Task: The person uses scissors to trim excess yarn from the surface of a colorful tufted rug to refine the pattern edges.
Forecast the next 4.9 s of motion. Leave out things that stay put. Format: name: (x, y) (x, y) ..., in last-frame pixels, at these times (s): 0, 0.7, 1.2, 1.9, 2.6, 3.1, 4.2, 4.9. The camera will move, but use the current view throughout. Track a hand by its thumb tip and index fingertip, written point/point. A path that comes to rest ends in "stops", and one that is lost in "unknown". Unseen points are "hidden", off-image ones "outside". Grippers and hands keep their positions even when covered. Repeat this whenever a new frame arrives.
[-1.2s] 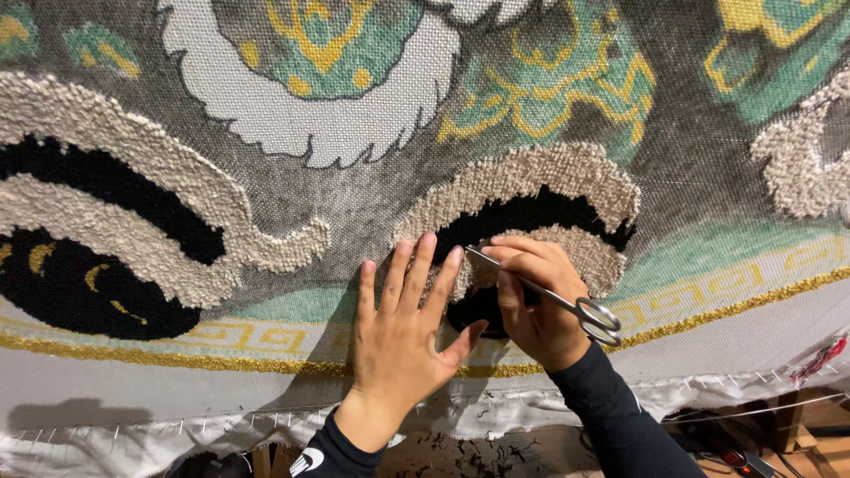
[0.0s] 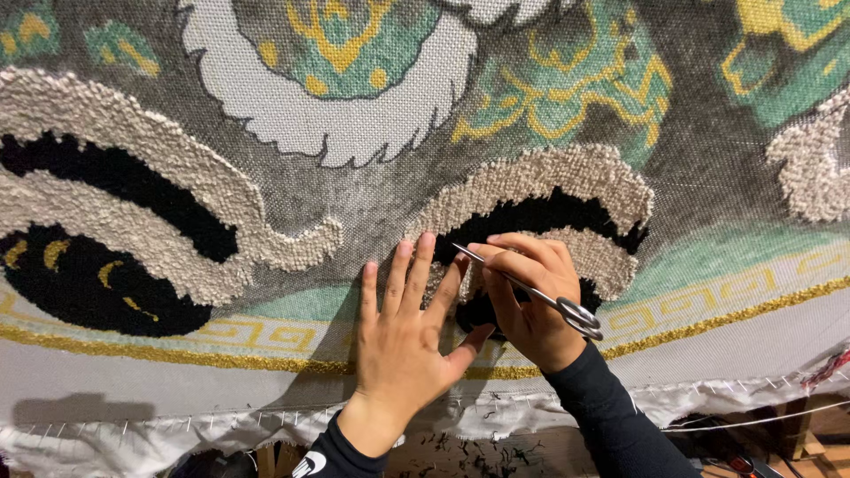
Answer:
small silver scissors: (539, 293) (542, 291) (540, 283) (541, 281) (537, 279) (538, 281) (716, 279) (685, 267)
left hand: (483, 339)/(461, 255) (475, 331)/(446, 247) (478, 325)/(446, 245) (480, 326)/(450, 247) (477, 331)/(442, 246) (479, 334)/(449, 251) (541, 321)/(515, 230) (562, 310)/(595, 247)
right hand: (487, 266)/(492, 257) (489, 264)/(492, 253) (488, 261)/(490, 247) (490, 259)/(491, 248) (480, 254)/(483, 244) (486, 253)/(483, 243) (689, 275)/(651, 299) (697, 290)/(664, 295)

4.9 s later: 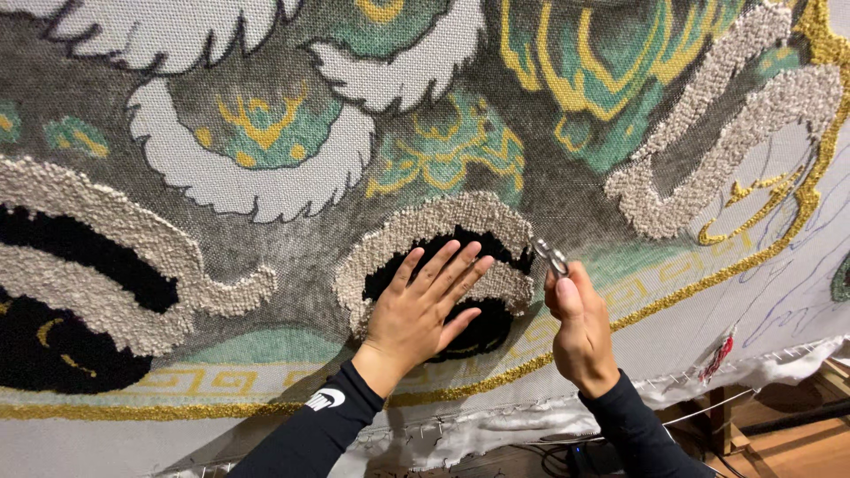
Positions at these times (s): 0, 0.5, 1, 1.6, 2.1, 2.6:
small silver scissors: (555, 266) (578, 269) (633, 296) (750, 382) (741, 373) (718, 368)
left hand: (480, 310)/(491, 257) (502, 304)/(516, 251) (556, 354)/(578, 316) (670, 376)/(678, 371) (683, 372)/(680, 369) (677, 365)/(681, 352)
right hand: (564, 280)/(547, 288) (589, 294)/(584, 282) (632, 318)/(632, 307) (752, 404)/(752, 392) (740, 391)/(741, 384) (711, 380)/(721, 375)

